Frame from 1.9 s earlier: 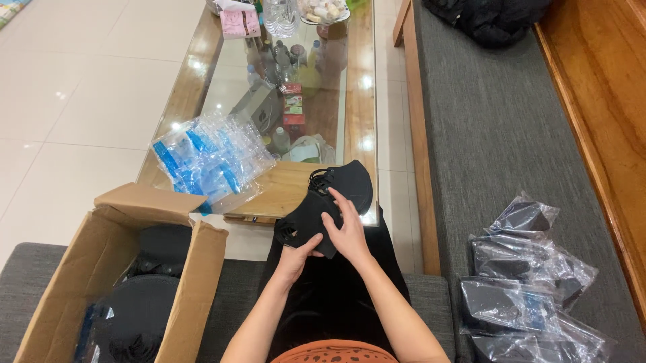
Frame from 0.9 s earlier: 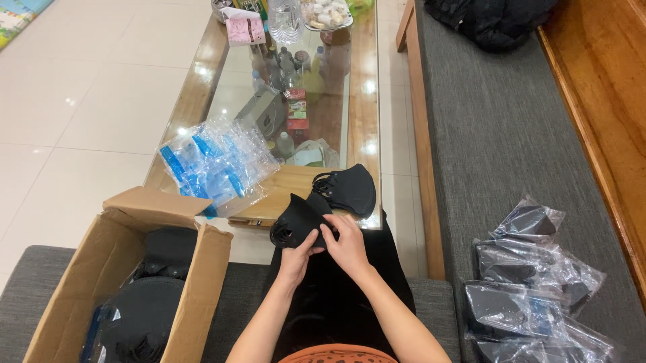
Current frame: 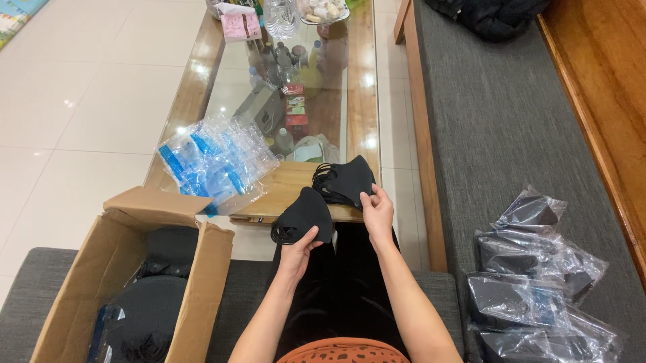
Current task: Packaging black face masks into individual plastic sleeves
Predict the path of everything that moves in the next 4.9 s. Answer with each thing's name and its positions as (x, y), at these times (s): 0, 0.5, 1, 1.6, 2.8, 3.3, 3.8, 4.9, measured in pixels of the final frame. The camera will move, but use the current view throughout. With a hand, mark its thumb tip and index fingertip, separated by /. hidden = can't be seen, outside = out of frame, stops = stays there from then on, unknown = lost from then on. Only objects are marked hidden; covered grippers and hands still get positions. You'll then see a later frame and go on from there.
black face mask: hidden hidden hidden hidden hidden (302, 218) (330, 187) (347, 182)
left hand: (318, 229)/(307, 217) (320, 229)/(309, 216) (320, 228)/(309, 214) (318, 227)/(307, 213) (330, 235)/(321, 221) (320, 229)/(309, 215) (317, 230)/(305, 216) (318, 229)/(304, 213)
right hand: (365, 194)/(370, 187) (366, 196)/(373, 184) (364, 196)/(369, 185) (350, 204)/(353, 194) (327, 217)/(327, 209) (323, 224)/(323, 218) (349, 201)/(350, 196) (366, 196)/(376, 186)

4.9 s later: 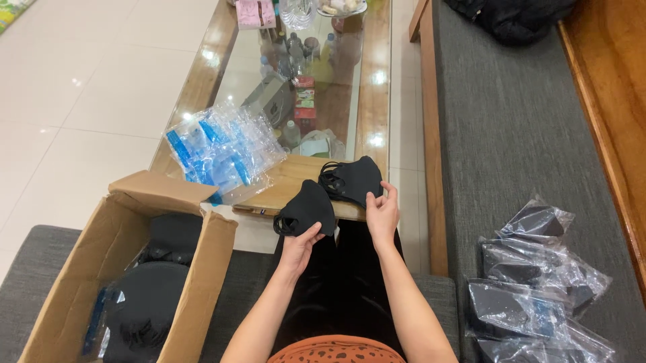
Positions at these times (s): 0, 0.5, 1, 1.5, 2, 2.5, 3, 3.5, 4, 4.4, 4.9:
bunch of black face masks: (306, 212) (310, 212) (313, 213) (317, 223) (312, 222) (306, 213) (306, 212) (308, 213) (308, 213) (309, 212) (315, 216)
black face mask: hidden hidden hidden hidden hidden (304, 212) (353, 176) (354, 179) (354, 179) hidden hidden
left hand: (320, 225)/(307, 208) (325, 225)/(310, 207) (328, 225)/(316, 211) (336, 228)/(330, 220) (331, 226)/(324, 219) (324, 224)/(313, 209) (319, 222)/(312, 215) (320, 225)/(312, 212) (321, 225)/(312, 212) (321, 224)/(312, 211) (328, 225)/(323, 218)
right hand: (372, 195)/(382, 185) (367, 195)/(374, 186) (336, 214)/(342, 193) (334, 208)/(336, 189) (332, 210)/(331, 204) (326, 219)/(327, 214) (366, 195)/(367, 192) (373, 194)/(383, 184) (371, 196)/(377, 184) (362, 196)/(370, 184) (334, 218)/(338, 196)

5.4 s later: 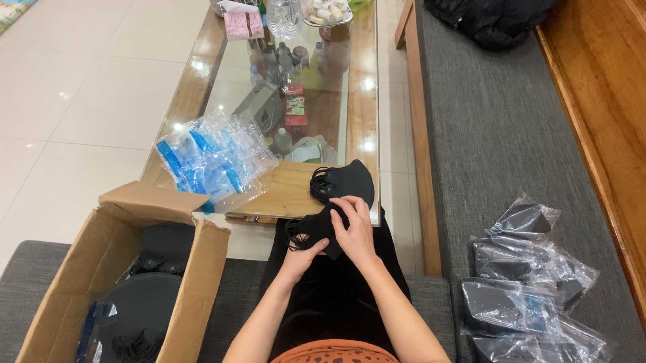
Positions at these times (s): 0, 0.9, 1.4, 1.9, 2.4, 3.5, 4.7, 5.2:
bunch of black face masks: (313, 230) (310, 230) (301, 218) (302, 218) (301, 215) (313, 230) (304, 222) (305, 221)
black face mask: hidden hidden (299, 220) (327, 188) (345, 181) hidden hidden hidden
black face mask: hidden hidden hidden hidden hidden hidden (332, 185) (346, 182)
left hand: (331, 238)/(324, 237) (328, 235)/(322, 234) (315, 225)/(308, 224) (316, 228)/(307, 219) (317, 227)/(307, 218) (332, 240)/(322, 240) (320, 233)/(311, 223) (321, 231)/(312, 221)
right hand: (333, 212)/(330, 200) (329, 212)/(328, 208) (320, 226)/(318, 219) (344, 202)/(345, 196) (359, 196)/(370, 184) (327, 216)/(329, 196) (350, 203)/(350, 198) (364, 200)/(371, 190)

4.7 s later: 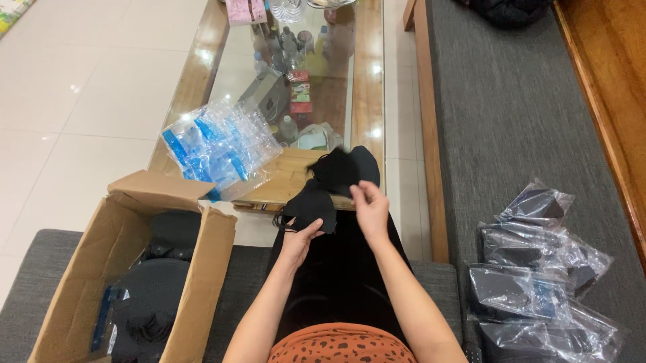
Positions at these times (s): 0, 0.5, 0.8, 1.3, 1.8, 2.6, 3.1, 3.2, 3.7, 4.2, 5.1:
black face mask: (335, 171) (350, 169) (348, 168) (347, 168) hidden hidden hidden hidden hidden hidden hidden
black face mask: hidden hidden hidden hidden hidden hidden hidden hidden (304, 206) (347, 165) (347, 169)
left hand: (324, 219)/(316, 210) (324, 218)/(316, 208) (327, 219)/(318, 211) (328, 218)/(320, 215) (328, 218)/(322, 213) (332, 223)/(326, 220) (333, 224)/(327, 223) (333, 224)/(327, 224) (321, 214)/(314, 211) stops
right hand: (353, 190)/(354, 184) (368, 186)/(375, 176) (368, 186)/(378, 169) (365, 187)/(373, 172) (333, 209)/(333, 193) (337, 203)/(338, 199) (339, 202)/(334, 194) (337, 202)/(333, 197) (323, 216)/(322, 210) (360, 187)/(362, 182) (365, 187)/(376, 171)

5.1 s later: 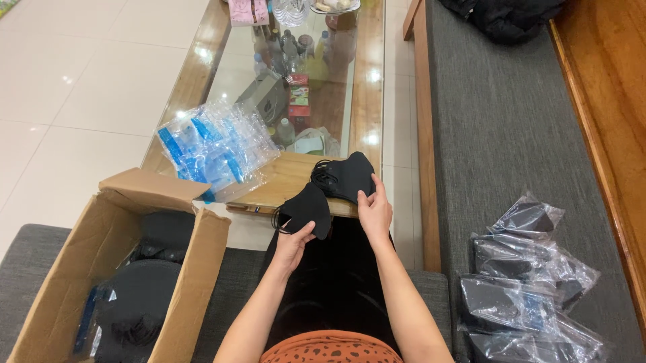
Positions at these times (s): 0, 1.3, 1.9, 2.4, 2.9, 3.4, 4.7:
black face mask: hidden hidden hidden hidden (302, 210) (312, 212) (346, 176)
left hand: (317, 219)/(308, 212) (325, 220)/(317, 217) (328, 228)/(321, 226) (328, 227)/(321, 227) (318, 218)/(312, 217) stops
right hand: (363, 194)/(374, 179) (324, 214)/(329, 196) (332, 212)/(330, 192) (331, 211)/(331, 196) (322, 219)/(322, 208) (336, 204)/(332, 199) (362, 189)/(369, 178)

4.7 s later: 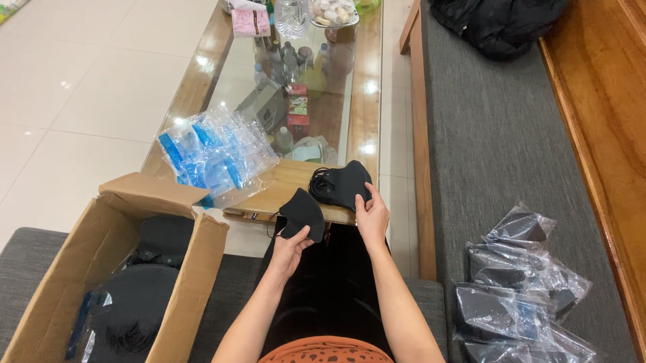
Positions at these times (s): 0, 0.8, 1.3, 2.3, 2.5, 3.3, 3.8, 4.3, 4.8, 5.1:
black face mask: (302, 216) (306, 215) (301, 214) (345, 182) (344, 183) hidden hidden hidden hidden hidden
left hand: (310, 227)/(306, 224) (315, 227)/(309, 227) (314, 227)/(312, 226) (314, 228)/(313, 220) (314, 228)/(313, 220) (311, 226)/(313, 219) (324, 213)/(326, 206) (333, 187)/(334, 149) (335, 191)/(340, 155) (336, 190)/(341, 155)
right hand: (359, 197)/(365, 186) (321, 219)/(324, 209) (316, 226)/(314, 220) (359, 192)/(367, 186) (358, 193)/(370, 184) (350, 193)/(371, 183) (346, 195)/(364, 190) (342, 193)/(364, 162) (346, 194)/(353, 175) (350, 191)/(354, 172)

